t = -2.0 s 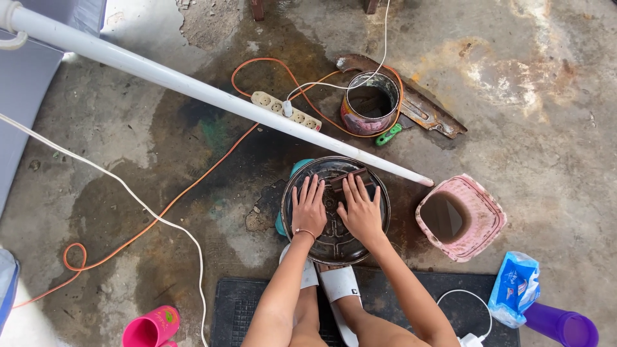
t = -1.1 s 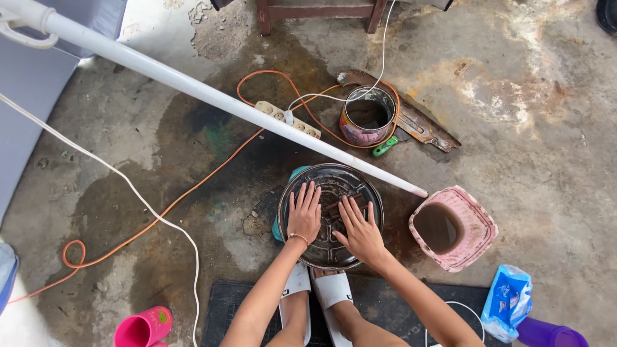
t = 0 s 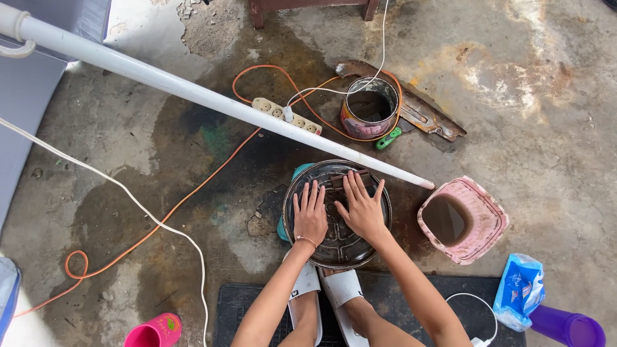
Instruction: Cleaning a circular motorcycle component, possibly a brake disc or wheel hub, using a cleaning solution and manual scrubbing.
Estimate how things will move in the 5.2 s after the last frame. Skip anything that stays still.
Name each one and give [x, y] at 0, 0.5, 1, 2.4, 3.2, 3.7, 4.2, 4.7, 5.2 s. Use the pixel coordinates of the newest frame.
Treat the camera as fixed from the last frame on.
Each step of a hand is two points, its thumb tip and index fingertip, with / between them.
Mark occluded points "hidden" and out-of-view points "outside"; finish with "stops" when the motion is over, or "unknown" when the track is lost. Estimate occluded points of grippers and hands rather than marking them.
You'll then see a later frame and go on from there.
folded brown sandpaper piece: [347, 179] [349, 210] [351, 212] [390, 195] [388, 193] [401, 199] [436, 207] [428, 217] [440, 203]
left hand: [323, 205]/[325, 186] [323, 205]/[325, 186] [316, 202]/[312, 182] [298, 198]/[289, 194] [306, 204]/[287, 196] [307, 204]/[282, 194] [355, 214]/[334, 190] [363, 219]/[347, 194] [359, 217]/[345, 193]
right hand: [335, 201]/[342, 176] [337, 233]/[340, 211] [349, 226]/[346, 219] [397, 189]/[392, 185] [395, 186]/[392, 183] [404, 197]/[407, 193] [434, 213]/[437, 209] [432, 219]/[432, 222] [439, 205]/[447, 202]

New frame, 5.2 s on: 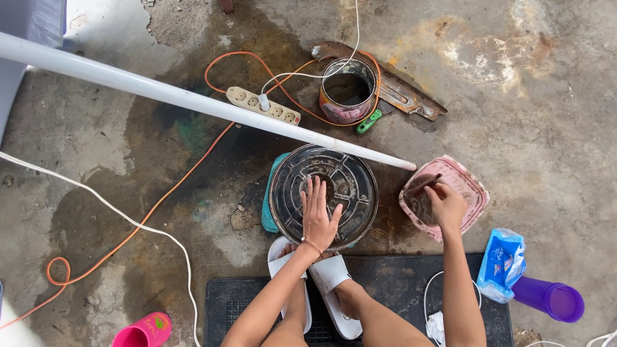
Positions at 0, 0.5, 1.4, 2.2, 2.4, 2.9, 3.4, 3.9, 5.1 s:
folded brown sandpaper piece: [424, 185] [423, 188] [330, 196] [328, 198] [329, 199] [330, 204] [327, 186] [333, 186] [328, 190]
left hand: [341, 205]/[325, 182] [338, 203]/[321, 180] [317, 199]/[331, 187] [325, 200]/[328, 200] [323, 200]/[328, 199] [321, 200]/[325, 202] [322, 197]/[328, 193] [308, 190]/[299, 173] [308, 191]/[301, 173]
right hand: [423, 187]/[431, 184] [421, 193]/[428, 189] [336, 202]/[330, 202] [326, 223]/[324, 188] [325, 222]/[326, 189] [329, 211]/[325, 190] [335, 207]/[326, 186] [333, 206]/[330, 186] [315, 216]/[323, 191]

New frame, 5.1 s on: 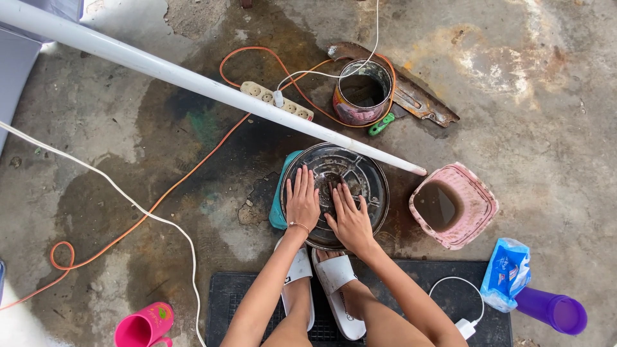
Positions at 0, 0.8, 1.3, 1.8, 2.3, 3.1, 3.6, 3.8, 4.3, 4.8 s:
folded brown sandpaper piece: [338, 189] [356, 190] [360, 194] [351, 211] [360, 191] [361, 192] [367, 179] [366, 181] [360, 190] [353, 207]
right hand: [324, 214]/[334, 190] [328, 220]/[350, 192] [332, 222]/[354, 193] [330, 248]/[342, 212] [333, 221]/[353, 191] [335, 222]/[355, 192] [341, 207]/[361, 179] [340, 211]/[360, 182] [335, 219]/[353, 190] [330, 241]/[344, 209]

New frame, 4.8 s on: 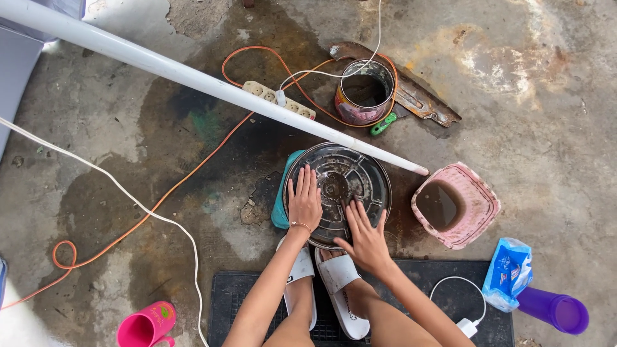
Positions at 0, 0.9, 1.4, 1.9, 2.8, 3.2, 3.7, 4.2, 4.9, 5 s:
folded brown sandpaper piece: [355, 206] [352, 207] [363, 172] [353, 203] [353, 193] [356, 184] [358, 172] [356, 193] stops
right hand: [332, 240]/[346, 208] [330, 241]/[345, 209] [338, 199]/[357, 171] [330, 236]/[345, 202] [332, 223]/[347, 194] [332, 210]/[349, 183] [336, 199]/[350, 171] [337, 220]/[351, 193] stops

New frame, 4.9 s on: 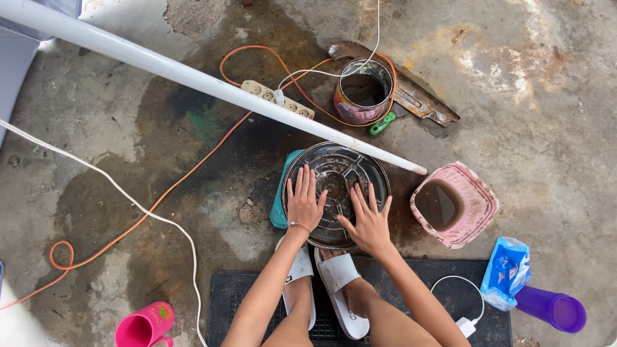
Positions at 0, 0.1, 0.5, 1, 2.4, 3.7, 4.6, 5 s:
folded brown sandpaper piece: [358, 189] [358, 191] [353, 166] [356, 189] [353, 193] [355, 169] [352, 180] [352, 185]
right hand: [336, 217]/[350, 190] [337, 220]/[351, 192] [332, 191]/[346, 164] [336, 217]/[348, 190] [334, 223]/[347, 194] [334, 193]/[348, 166] [331, 208]/[346, 178] [333, 214]/[346, 184]

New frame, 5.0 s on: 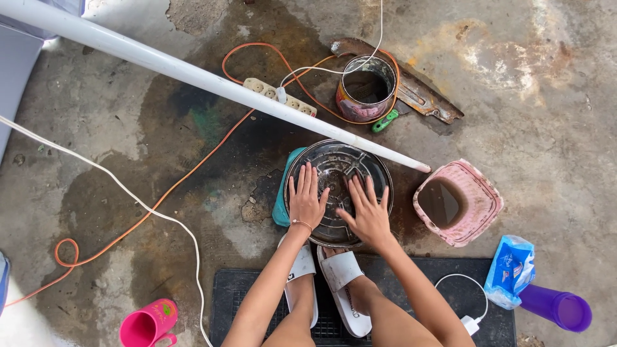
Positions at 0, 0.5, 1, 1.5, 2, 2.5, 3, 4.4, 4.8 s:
folded brown sandpaper piece: [355, 182] [355, 191] [358, 166] [360, 189] [356, 187] [357, 170] [354, 190] [358, 198] [357, 170]
right hand: [335, 211]/[349, 182] [335, 222]/[349, 191] [336, 192]/[352, 164] [338, 216]/[352, 187] [335, 217]/[349, 188] [334, 197]/[349, 168] [335, 220]/[348, 190] [337, 228]/[351, 197] [336, 198]/[350, 170]

